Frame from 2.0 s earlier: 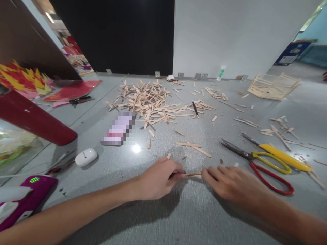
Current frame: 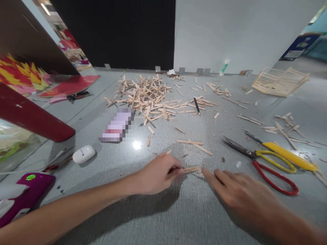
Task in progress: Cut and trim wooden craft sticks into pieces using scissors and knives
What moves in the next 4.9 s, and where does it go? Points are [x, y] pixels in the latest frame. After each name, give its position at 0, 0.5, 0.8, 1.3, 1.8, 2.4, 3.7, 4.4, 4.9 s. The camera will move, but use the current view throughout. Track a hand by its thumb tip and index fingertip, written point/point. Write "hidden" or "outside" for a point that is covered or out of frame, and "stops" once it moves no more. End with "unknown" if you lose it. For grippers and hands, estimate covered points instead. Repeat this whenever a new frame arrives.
slim orange and black craft knife: [202, 176] [199, 174] [195, 173] [201, 171] [204, 174] [208, 176] hidden hidden [233, 184]
flat wooden craft stick: [190, 169] [189, 169] [188, 169] [189, 169] [189, 168] [189, 171] [186, 155] [207, 178] [206, 182]
left hand: [184, 172]/[173, 182] [183, 173]/[170, 179] [184, 174]/[170, 179] [185, 171]/[174, 180] [184, 171]/[178, 183] [183, 173]/[172, 180] [183, 160]/[177, 170] [196, 175]/[191, 196] [197, 179]/[190, 201]
right hand: [229, 184]/[204, 173] [219, 174]/[201, 168] [210, 174]/[200, 171] [225, 179]/[199, 169] [240, 190]/[209, 173] [234, 184]/[215, 175] unknown

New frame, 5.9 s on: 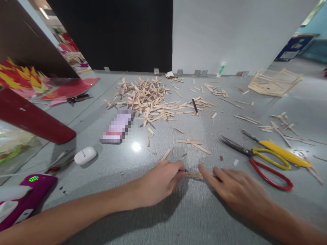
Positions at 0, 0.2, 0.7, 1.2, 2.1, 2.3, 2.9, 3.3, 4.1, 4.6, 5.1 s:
slim orange and black craft knife: [203, 177] [202, 179] [207, 177] [203, 179] [199, 169] [200, 171] [204, 177] [200, 175] [212, 179] [226, 184] [216, 179]
flat wooden craft stick: [191, 175] [190, 175] [190, 174] [188, 174] [188, 157] [190, 156] [196, 166] [195, 163] [181, 145] [205, 161] [196, 167]
left hand: [181, 171]/[177, 182] [181, 172]/[177, 181] [182, 174]/[178, 181] [181, 172]/[177, 182] [195, 166]/[189, 180] [192, 167]/[188, 179] [188, 175]/[190, 187] [189, 173]/[186, 187] [176, 158]/[178, 169] [198, 172]/[203, 174] [187, 169]/[182, 185]
right hand: [225, 180]/[201, 170] [226, 186]/[200, 171] [217, 180]/[198, 172] [207, 185]/[197, 172] [198, 174]/[200, 187] [200, 173]/[198, 187] [205, 179]/[205, 196] [201, 177]/[201, 195] [210, 183]/[222, 205] [233, 192]/[217, 176] [241, 188]/[218, 171]

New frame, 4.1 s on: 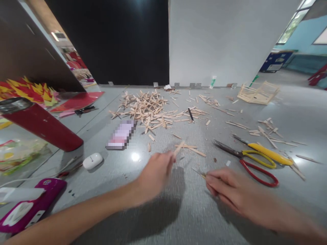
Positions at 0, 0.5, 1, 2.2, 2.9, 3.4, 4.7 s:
slim orange and black craft knife: [205, 176] [215, 177] [208, 175] [215, 160] [215, 173] [253, 191] [226, 203]
flat wooden craft stick: [178, 149] [197, 158] [192, 165] [186, 154] [187, 155] [190, 164] [189, 173]
left hand: [174, 160]/[177, 171] [191, 167]/[197, 170] [184, 167]/[180, 182] [193, 163]/[189, 167] [190, 162]/[186, 171] [195, 175]/[193, 177] [194, 186]/[193, 184]
right hand: [203, 178]/[215, 199] [220, 182]/[208, 171] [229, 181]/[209, 167] [217, 163]/[216, 157] [209, 162]/[203, 159] [217, 170]/[210, 168] [198, 181]/[196, 190]

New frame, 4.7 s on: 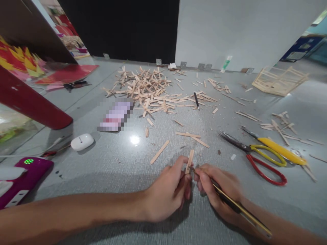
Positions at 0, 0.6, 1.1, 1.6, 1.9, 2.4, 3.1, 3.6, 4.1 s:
slim orange and black craft knife: [231, 202] [235, 190] [242, 176] [241, 189] [239, 190] [235, 195] [238, 197] [230, 214] [238, 191]
left hand: [194, 178]/[193, 176] [196, 176]/[194, 178] [197, 177]/[198, 175] [198, 179]/[198, 168] [201, 179]/[197, 168] [196, 184]/[194, 173] [198, 173]/[194, 167] [195, 177]/[193, 168] [189, 174]/[182, 178]
right hand: [200, 174]/[196, 184] [203, 169]/[202, 186] [212, 160]/[208, 176] [206, 166]/[204, 180] [204, 167]/[203, 182] [199, 171]/[202, 190] [203, 171]/[199, 184] [199, 179]/[199, 194] [204, 167]/[202, 173]

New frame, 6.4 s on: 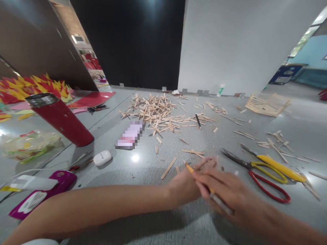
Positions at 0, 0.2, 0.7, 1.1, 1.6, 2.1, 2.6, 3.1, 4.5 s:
slim orange and black craft knife: [211, 191] [219, 160] [211, 177] [217, 158] [223, 166] [222, 164] [215, 149] [216, 152] hidden
left hand: [205, 179]/[216, 174] [205, 178]/[210, 174] [205, 176]/[205, 176] [186, 163]/[212, 148] [214, 161]/[217, 153] [212, 155]/[217, 146] [206, 165]/[211, 165] [212, 161]/[221, 155] [225, 146]/[223, 131]
right hand: [204, 181]/[192, 181] [208, 162]/[202, 165] [209, 168]/[201, 172] [223, 158]/[214, 158] [201, 143]/[207, 156] [206, 148]/[204, 156] [209, 150]/[212, 155] [216, 153]/[211, 137] [212, 175]/[195, 162]

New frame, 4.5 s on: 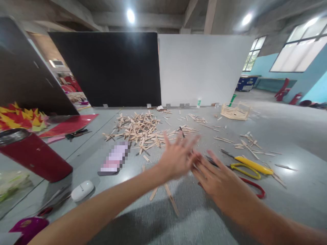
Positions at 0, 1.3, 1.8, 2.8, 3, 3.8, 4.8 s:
narrow wooden craft stick: [225, 140] [222, 139] [191, 152] [182, 192] stops
black pencil: [182, 131] [182, 131] [182, 131] [182, 131] [182, 131] [181, 128] [200, 177]
left hand: [203, 154]/[201, 140] [173, 146]/[176, 139] [193, 155]/[193, 158] [168, 193]/[171, 201] [165, 184]/[171, 179] [156, 222]/[179, 199] [176, 215]/[180, 207]
right hand: [197, 183]/[180, 174] [214, 135]/[216, 132] [197, 154]/[197, 155] [231, 169]/[233, 173] [235, 167]/[234, 173] [173, 137]/[174, 132] [177, 184]/[192, 193]

